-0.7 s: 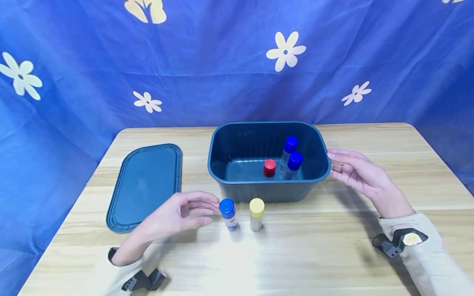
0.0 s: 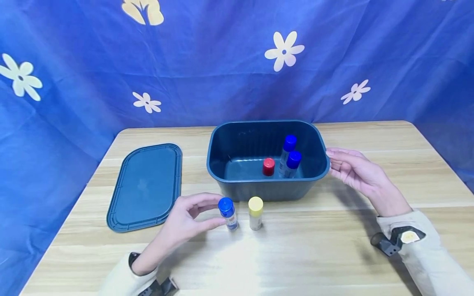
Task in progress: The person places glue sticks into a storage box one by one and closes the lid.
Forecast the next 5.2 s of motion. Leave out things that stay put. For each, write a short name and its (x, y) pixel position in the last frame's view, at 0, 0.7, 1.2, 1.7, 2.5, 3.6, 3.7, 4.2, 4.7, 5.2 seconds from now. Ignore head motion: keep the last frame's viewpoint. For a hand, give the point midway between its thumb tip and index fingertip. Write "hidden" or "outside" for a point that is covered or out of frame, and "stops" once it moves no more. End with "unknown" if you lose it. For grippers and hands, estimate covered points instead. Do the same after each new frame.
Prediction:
blue-capped glue stick: (229, 213) (233, 208) (228, 188) (222, 166) (230, 138) (243, 143) (244, 145) (246, 153) (247, 158) (245, 159)
left hand: (212, 212) (222, 208) (219, 187) (212, 161) (219, 131) (233, 137) (235, 140) (239, 148) (238, 154) (236, 154)

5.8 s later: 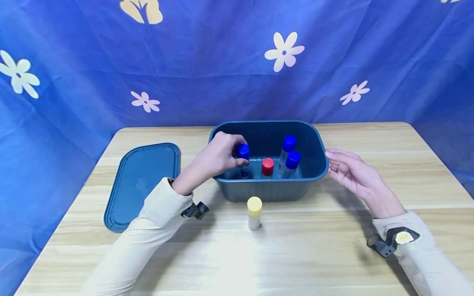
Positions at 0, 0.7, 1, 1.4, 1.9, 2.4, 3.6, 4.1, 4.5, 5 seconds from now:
left hand: (235, 155) (234, 149) (231, 145) (215, 138) (205, 138) (204, 148) (237, 204) (244, 207) stops

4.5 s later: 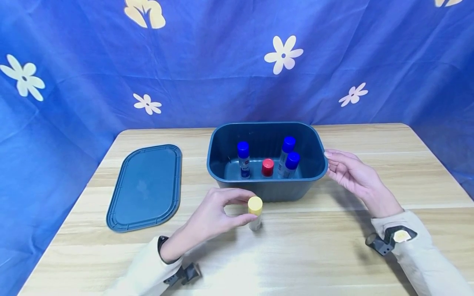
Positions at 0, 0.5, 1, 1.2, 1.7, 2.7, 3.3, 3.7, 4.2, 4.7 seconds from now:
yellow-capped glue stick: (255, 213) (255, 213) (255, 213) (255, 213) (255, 215) (252, 209) (245, 194) (242, 182) (241, 162) (237, 150)
left hand: (245, 209) (245, 210) (245, 211) (245, 211) (246, 214) (244, 206) (236, 190) (232, 177) (230, 155) (225, 142)

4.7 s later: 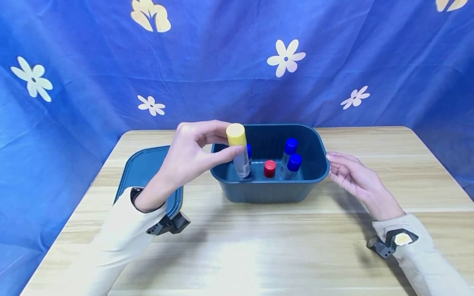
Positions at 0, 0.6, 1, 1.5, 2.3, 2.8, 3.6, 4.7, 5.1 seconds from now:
yellow-capped glue stick: (239, 150) (243, 160) (246, 165) (248, 168) stops
left hand: (228, 143) (232, 154) (237, 163) (238, 169) (239, 173) (240, 172) (240, 173) (228, 162) (162, 155)

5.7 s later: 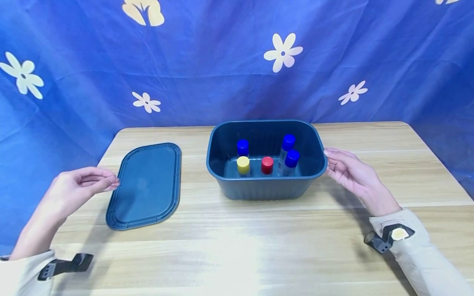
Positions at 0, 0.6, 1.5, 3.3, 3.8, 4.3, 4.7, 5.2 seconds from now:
teal plastic box lid: (146, 185) (146, 185) (146, 186) hidden hidden (138, 138) (158, 128) (182, 128)
left hand: (101, 179) (98, 199) (92, 213) unknown

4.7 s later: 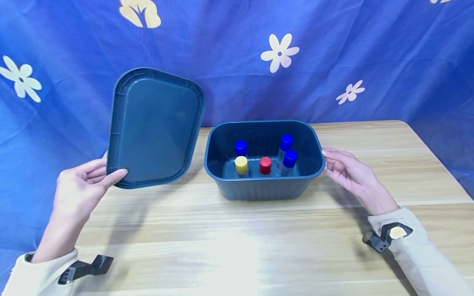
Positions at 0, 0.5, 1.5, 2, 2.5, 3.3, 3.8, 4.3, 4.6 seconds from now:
teal plastic box lid: (155, 128) (177, 128) (201, 125) (213, 126) (230, 124) (242, 130) (252, 137) (263, 140) (268, 143)
left hand: (103, 165) (121, 159) (142, 147) (154, 142) (165, 140) (179, 141) (191, 147) (204, 150) (206, 151)
right hand: (311, 152) (310, 152) (311, 152) (311, 152) (311, 152) (312, 153) (314, 148) (313, 140) (313, 145)

